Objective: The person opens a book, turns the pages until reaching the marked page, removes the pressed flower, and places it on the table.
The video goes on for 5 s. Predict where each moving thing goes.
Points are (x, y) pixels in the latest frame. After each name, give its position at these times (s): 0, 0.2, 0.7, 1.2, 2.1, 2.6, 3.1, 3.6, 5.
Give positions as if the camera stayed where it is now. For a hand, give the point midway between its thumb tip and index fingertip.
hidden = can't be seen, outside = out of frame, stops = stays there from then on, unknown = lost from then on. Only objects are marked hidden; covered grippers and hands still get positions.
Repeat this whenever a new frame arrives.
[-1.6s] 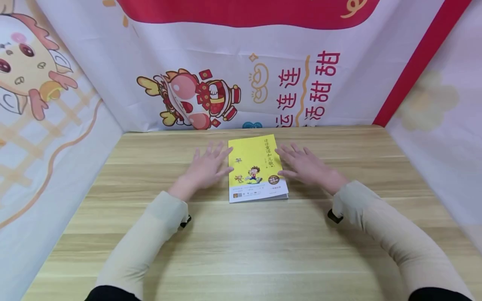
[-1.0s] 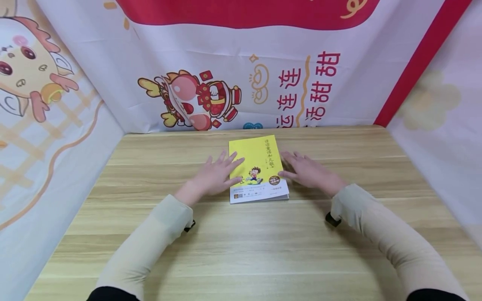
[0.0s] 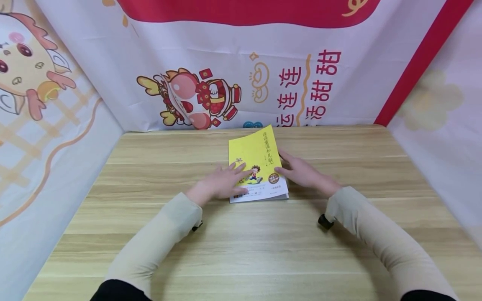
yellow paperback children's book: (257, 166) (257, 166) (256, 167) (254, 167) (253, 168) (247, 167) (239, 167) (236, 167) (234, 167)
right hand: (271, 157) (269, 155) (262, 151) (256, 145) (250, 151) (263, 159) (272, 161) (272, 164) (268, 168)

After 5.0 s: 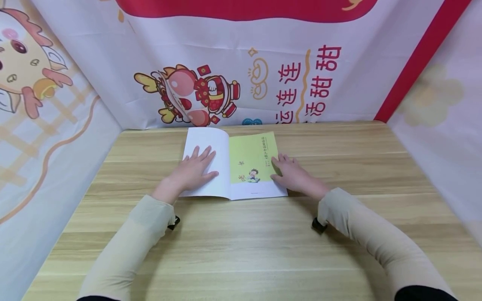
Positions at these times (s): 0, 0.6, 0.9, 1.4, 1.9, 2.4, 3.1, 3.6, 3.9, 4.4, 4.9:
right hand: (268, 166) (271, 157) (273, 156) (274, 157) (272, 167) (268, 184) (273, 178) (269, 153) (267, 147) (243, 159) (229, 169)

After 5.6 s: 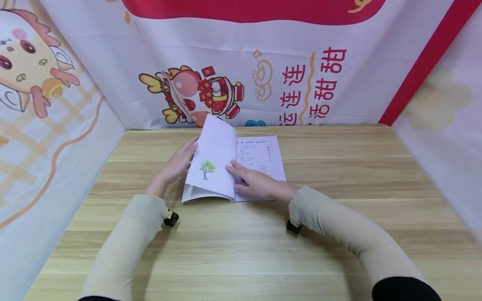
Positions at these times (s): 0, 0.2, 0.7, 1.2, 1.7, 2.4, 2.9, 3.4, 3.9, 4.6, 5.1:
left hand: (195, 139) (200, 143) (210, 152) (225, 155) (227, 160) (223, 164) (221, 165) unknown
right hand: (226, 176) (224, 177) (222, 178) (223, 179) (246, 192) (259, 192) (264, 191) (272, 185) (270, 169) (258, 158) (237, 166)

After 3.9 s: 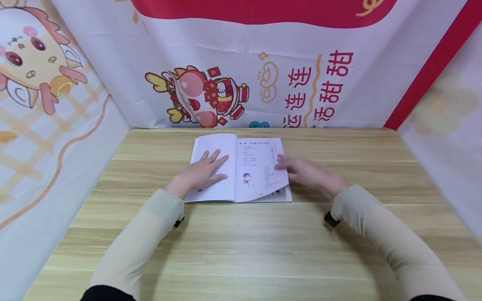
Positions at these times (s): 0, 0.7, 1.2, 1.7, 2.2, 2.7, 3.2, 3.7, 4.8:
right hand: (273, 171) (261, 160) (240, 166) (233, 174) (229, 177) (228, 176) (228, 178) (243, 188) (269, 194)

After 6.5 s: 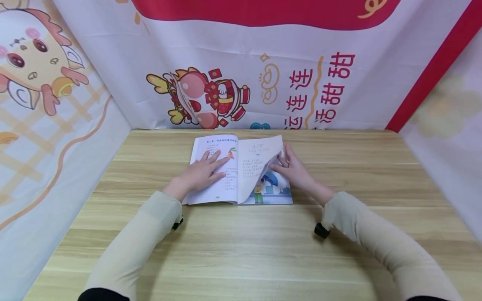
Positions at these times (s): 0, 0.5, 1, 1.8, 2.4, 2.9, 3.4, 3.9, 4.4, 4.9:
left hand: (224, 165) (224, 166) (224, 164) (202, 139) (206, 142) (217, 152) (228, 161) (227, 162) (225, 169) (225, 169)
right hand: (274, 152) (256, 157) (240, 164) (228, 176) (223, 180) (222, 181) (226, 184) (240, 189) (255, 197) (262, 195)

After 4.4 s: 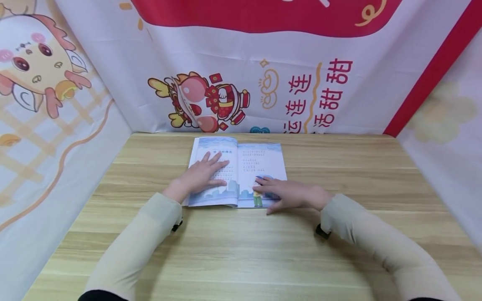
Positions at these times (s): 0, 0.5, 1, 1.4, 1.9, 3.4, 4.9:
right hand: (255, 200) (261, 198) (262, 198) (265, 198) (272, 196) (274, 154) (232, 180)

